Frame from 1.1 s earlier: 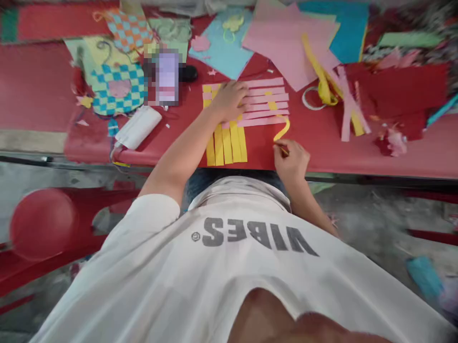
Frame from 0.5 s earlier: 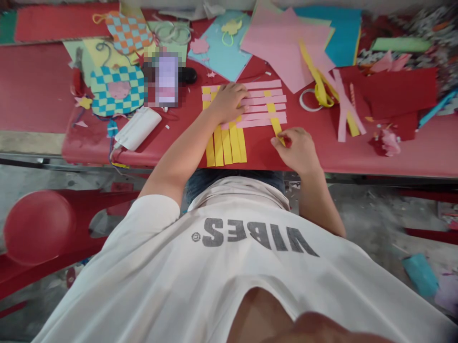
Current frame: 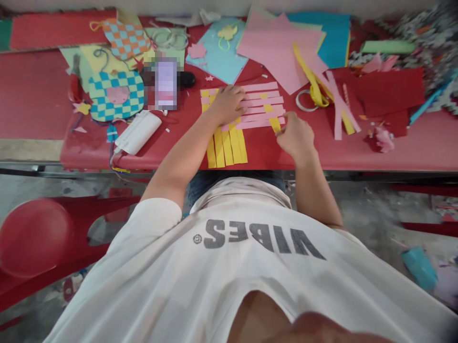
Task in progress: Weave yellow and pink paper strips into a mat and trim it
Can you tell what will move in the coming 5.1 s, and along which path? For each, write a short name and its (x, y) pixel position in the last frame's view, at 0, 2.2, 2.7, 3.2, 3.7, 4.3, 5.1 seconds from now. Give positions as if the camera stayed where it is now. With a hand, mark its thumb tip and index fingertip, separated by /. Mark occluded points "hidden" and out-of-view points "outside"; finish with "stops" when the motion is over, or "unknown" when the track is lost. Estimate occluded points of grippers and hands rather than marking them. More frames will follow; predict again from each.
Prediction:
yellow paper strip: (274, 121) hidden (270, 108) (259, 121) (256, 123) (249, 126) (248, 125)
left hand: (247, 110)/(252, 100) (248, 108)/(251, 101) (249, 106)/(250, 101) (248, 104)/(247, 102) (245, 105)/(247, 100) (237, 102)/(247, 100) (239, 102)/(248, 100)

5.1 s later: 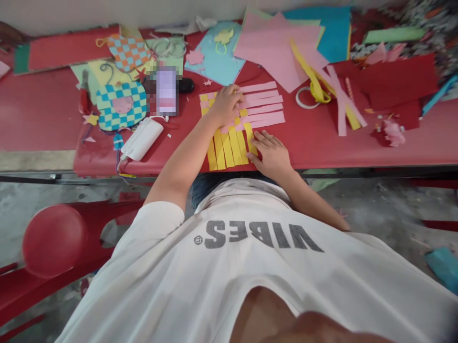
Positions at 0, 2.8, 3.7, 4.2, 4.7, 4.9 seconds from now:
pink paper strip: (341, 100) (305, 86) (230, 174) stops
left hand: (238, 103)/(247, 100) (197, 69)/(198, 71) (208, 175)/(203, 171) (207, 169)/(204, 168) (211, 173)/(211, 163) (210, 173)/(208, 163)
right hand: (249, 153)/(248, 140) (309, 96)/(302, 96) (238, 170)/(241, 171) (237, 169)/(236, 171) (234, 172)/(233, 174) (233, 173)/(233, 175)

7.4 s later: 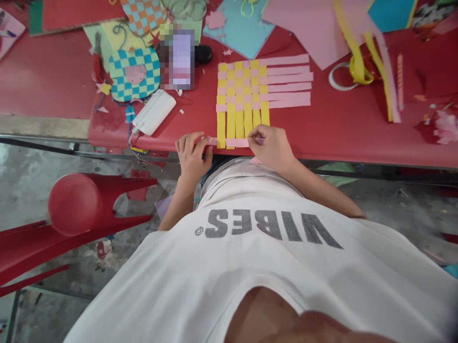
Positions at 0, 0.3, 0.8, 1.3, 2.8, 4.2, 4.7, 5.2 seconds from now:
pink paper strip: (240, 143) (241, 151) (237, 155) (241, 151) (250, 148) stops
left hand: (209, 149)/(210, 140) (226, 150)/(227, 145) (224, 149)/(226, 148) (225, 148)/(226, 146) (239, 147)/(247, 148) (247, 150)/(247, 149) stops
right hand: (249, 141)/(250, 143) (248, 148)/(247, 150) (239, 157)/(241, 162) (249, 152)/(247, 154) (263, 152)/(269, 152) (254, 162)/(259, 153) (258, 155)/(261, 160) (256, 152)/(261, 159)

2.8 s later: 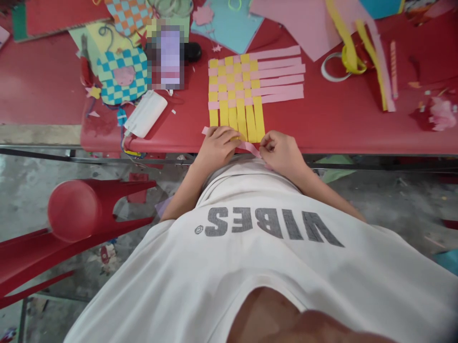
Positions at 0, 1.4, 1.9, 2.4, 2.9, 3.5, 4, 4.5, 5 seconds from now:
pink paper strip: (245, 145) (245, 146) (245, 146) (246, 145) (247, 146) (251, 138) (246, 128) (244, 133) (244, 133)
left hand: (234, 144)/(242, 146) (242, 147)/(242, 147) (242, 147)/(241, 147) (242, 146)/(241, 146) (242, 146)/(240, 147) (241, 147)/(244, 139) (239, 147)/(242, 139) (229, 144)/(230, 140) (220, 147)/(220, 143)
right hand: (258, 149)/(263, 148) (249, 159)/(254, 150) (253, 152)/(256, 157) (250, 148)/(256, 155) (250, 150)/(254, 140) (260, 130)/(262, 121) (256, 114)/(262, 110) (259, 123)/(261, 121) (260, 124)/(261, 123)

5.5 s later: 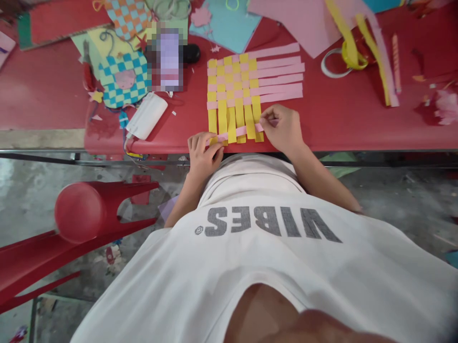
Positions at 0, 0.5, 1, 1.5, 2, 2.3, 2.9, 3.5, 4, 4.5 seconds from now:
pink paper strip: (243, 131) (242, 128) (243, 121) (251, 118) (250, 117) (255, 112) stops
left hand: (220, 149)/(221, 147) (221, 148)/(220, 147) (225, 147)/(222, 146) (244, 152)/(250, 141) (239, 151)/(255, 137) stops
right hand: (259, 120)/(259, 121) (256, 123)/(257, 124) (260, 117)/(260, 118) (279, 113)/(274, 96) (255, 140)/(253, 119) (256, 132)/(258, 111) (256, 128)/(259, 107) (248, 131)/(257, 108) (252, 128)/(258, 113) (255, 125)/(259, 109)

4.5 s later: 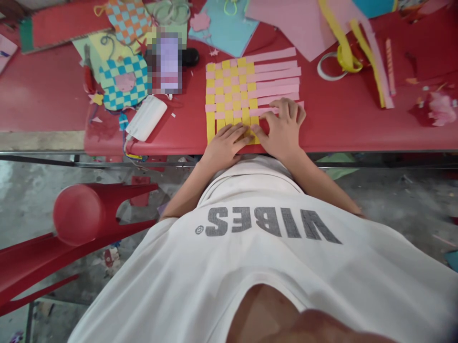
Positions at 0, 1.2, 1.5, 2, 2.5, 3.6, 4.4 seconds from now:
left hand: (238, 153)/(252, 139) (242, 154)/(250, 134) (239, 153)/(250, 139) (238, 153)/(253, 138) (242, 154)/(254, 129) (242, 153)/(248, 129) (242, 152)/(249, 130)
right hand: (254, 126)/(257, 110) (210, 125)/(216, 127) (210, 123)/(217, 124) (260, 121)/(261, 106) (273, 114)/(266, 113) (259, 125)/(255, 112) (256, 124)/(254, 109)

